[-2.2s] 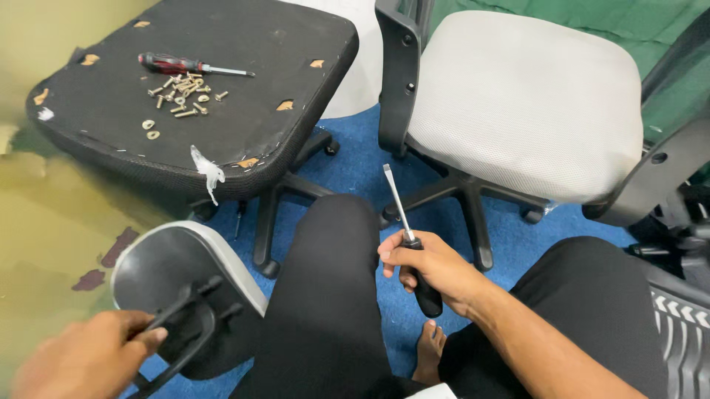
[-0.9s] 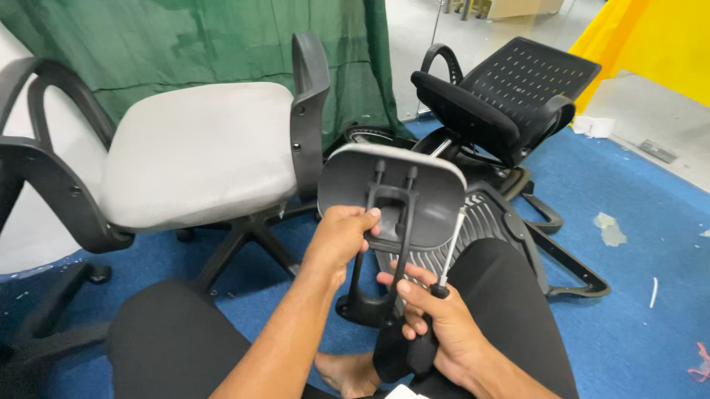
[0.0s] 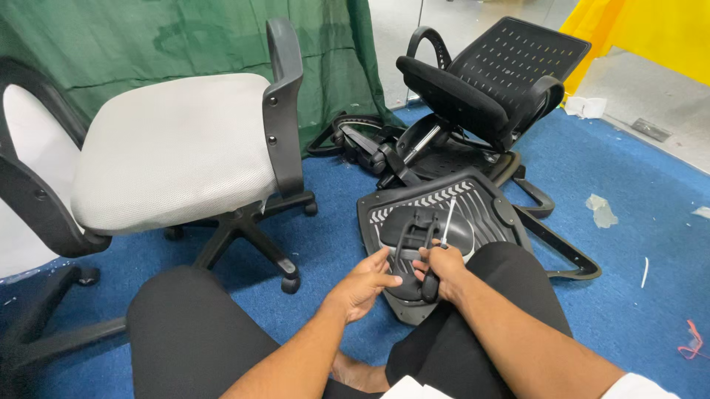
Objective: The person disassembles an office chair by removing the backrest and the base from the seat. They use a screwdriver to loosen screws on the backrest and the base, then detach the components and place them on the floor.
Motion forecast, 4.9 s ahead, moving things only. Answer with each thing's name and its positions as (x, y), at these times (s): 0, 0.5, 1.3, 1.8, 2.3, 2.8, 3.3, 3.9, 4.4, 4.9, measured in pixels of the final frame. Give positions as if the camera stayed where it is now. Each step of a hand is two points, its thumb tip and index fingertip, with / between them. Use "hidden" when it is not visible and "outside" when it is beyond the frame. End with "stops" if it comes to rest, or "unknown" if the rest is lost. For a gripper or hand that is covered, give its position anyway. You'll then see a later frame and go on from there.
black-handled screwdriver: (440, 249) (373, 291) outside outside outside outside stops
left hand: (397, 282)/(389, 249) (388, 277)/(388, 262) outside outside unknown
right hand: (426, 253)/(430, 242) (374, 254)/(369, 268) (267, 295)/(266, 302) (257, 306)/(258, 312) (239, 300)/(238, 305) (51, 292)/(62, 281) outside outside outside outside

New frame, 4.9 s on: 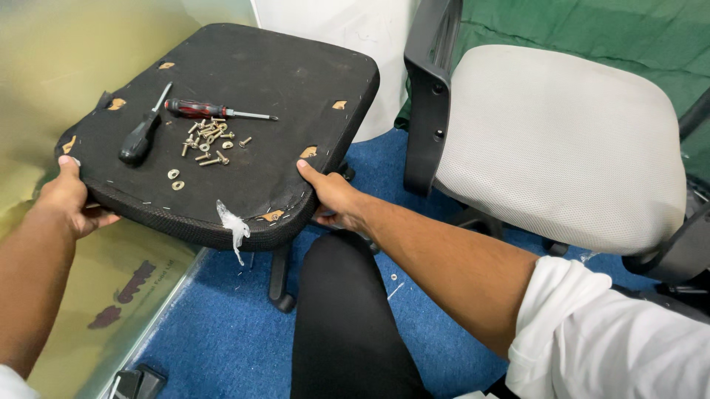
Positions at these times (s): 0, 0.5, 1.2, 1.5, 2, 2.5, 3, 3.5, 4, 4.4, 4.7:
black seat cushion: (222, 131) (249, 117) stops
office chair with light grey seat: (558, 144) (558, 144) (558, 144) (538, 142) (543, 148) (537, 157) (567, 133) (651, 105) (587, 230) (561, 245) (554, 248)
left hand: (64, 155)/(94, 173) (77, 87)/(62, 98) (420, 45)/(390, 23) (424, 45)/(400, 31) (433, 34)/(419, 31) (426, 45)/(409, 46) (424, 81)/(403, 72) (410, 178)/(392, 159) (418, 177)/(392, 154) (416, 176)/(391, 156) (432, 188)/(401, 173)
right hand: (301, 163)/(298, 194) (410, 238)/(404, 230) outside outside outside outside outside outside outside outside outside

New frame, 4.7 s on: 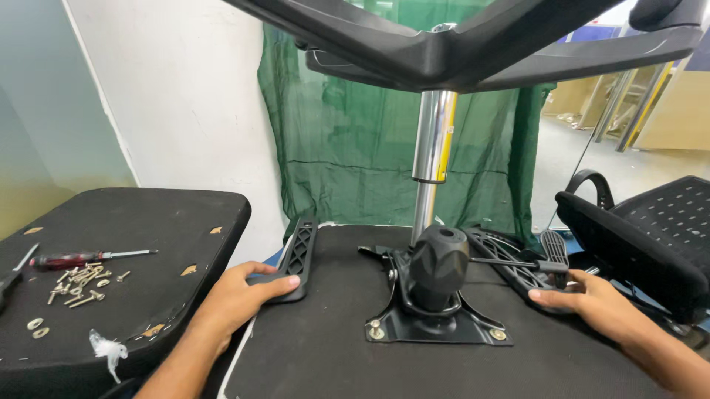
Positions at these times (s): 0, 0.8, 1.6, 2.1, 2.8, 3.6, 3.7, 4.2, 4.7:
office chair with light grey seat: (410, 305) (415, 320) (413, 299) (413, 276) (408, 279) (410, 284) (407, 283) (395, 288) (395, 289)
left hand: (292, 282)/(274, 279) (280, 293)/(258, 305) (281, 259)/(269, 272) (283, 256)/(268, 268) (281, 247)/(265, 258) (280, 258)/(267, 271) (277, 260)/(265, 273) (262, 271)/(253, 283) (268, 270)/(258, 283)
right hand: (536, 290)/(552, 287) (530, 297)/(560, 286) (527, 288)/(561, 286) (520, 258)/(551, 249) (516, 261)/(548, 254) (516, 264)/(558, 240) (513, 260)/(550, 220) (435, 222)/(431, 215) (394, 242)/(376, 237)

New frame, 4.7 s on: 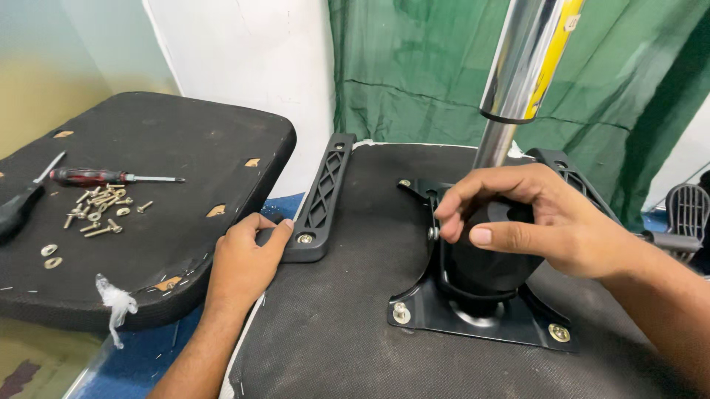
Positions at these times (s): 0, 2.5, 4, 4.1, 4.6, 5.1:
black-handled screwdriver: (24, 199) hidden (419, 198) (429, 182) (425, 188) (416, 189)
office chair with light grey seat: (444, 277) (535, 307) (458, 296) stops
metal screw: (401, 309) (401, 309) (401, 309) (401, 309) (440, 305) (441, 296)
left hand: (289, 222)/(276, 233) (192, 155)/(194, 172) (428, 177)/(446, 189) (446, 266)/(457, 234) (438, 320)/(442, 297) (438, 307)/(442, 289)
right hand: (473, 237)/(444, 220) (644, 240)/(612, 236) (431, 177)/(427, 86) (444, 158)/(443, 59) (446, 166)/(450, 38) (437, 173)/(423, 66)

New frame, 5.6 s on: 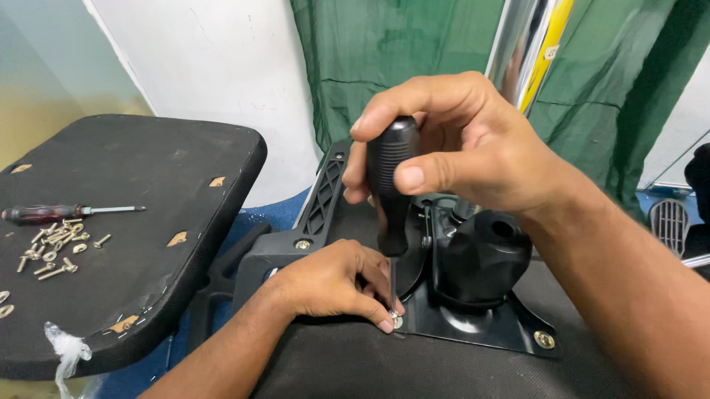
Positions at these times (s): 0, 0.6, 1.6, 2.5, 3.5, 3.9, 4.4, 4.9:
black-handled screwdriver: (393, 216) (387, 203) (381, 191) (376, 191) (371, 198) (367, 196) (371, 197) (374, 197)
metal screw: (394, 316) (391, 313) (390, 291) stops
left hand: (389, 332)/(399, 311) (388, 331)/(396, 309) (386, 302)/(388, 291) (380, 299)/(389, 292) (380, 307)/(390, 293) (379, 304)/(382, 294) (380, 309)/(388, 291) (379, 308)/(391, 289)
right hand: (400, 185)/(362, 139) (344, 163)/(356, 105) (373, 181)/(326, 111) (348, 175)/(330, 93) (347, 181)/(318, 111) (344, 181)/(314, 101) (343, 181)/(319, 117) (350, 168)/(328, 121)

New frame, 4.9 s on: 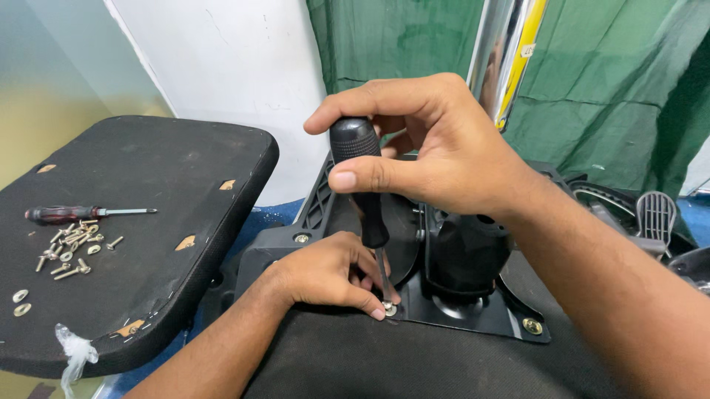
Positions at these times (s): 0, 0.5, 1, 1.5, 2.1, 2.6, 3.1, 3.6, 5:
black-handled screwdriver: (369, 213) (376, 211) (377, 198) (392, 187) (397, 205) (404, 227) (408, 234) (408, 230) (417, 236)
metal screw: (388, 305) (390, 307) (388, 307) (386, 302) (384, 297) (374, 306) (376, 290) (363, 282) (376, 285)
metal washer: (389, 310) (389, 310) (389, 310) (389, 309) (389, 308) (368, 305) (369, 304) (369, 299) (374, 294)
left hand: (380, 321)/(393, 301) (386, 320)/(397, 300) (384, 325)/(398, 304) (394, 317)/(371, 301) (383, 317)/(400, 298) (393, 305)/(377, 289) (375, 281)/(377, 276) (367, 300)/(375, 286) (367, 299)/(389, 274)
right hand: (344, 183)/(322, 133) (350, 162)/(330, 124) (380, 104)/(339, 95) (375, 107)/(352, 96) (361, 130)/(340, 123) (357, 156)/(339, 148) (355, 163)/(338, 158) (352, 166)/(336, 160) (351, 180)/(336, 166)

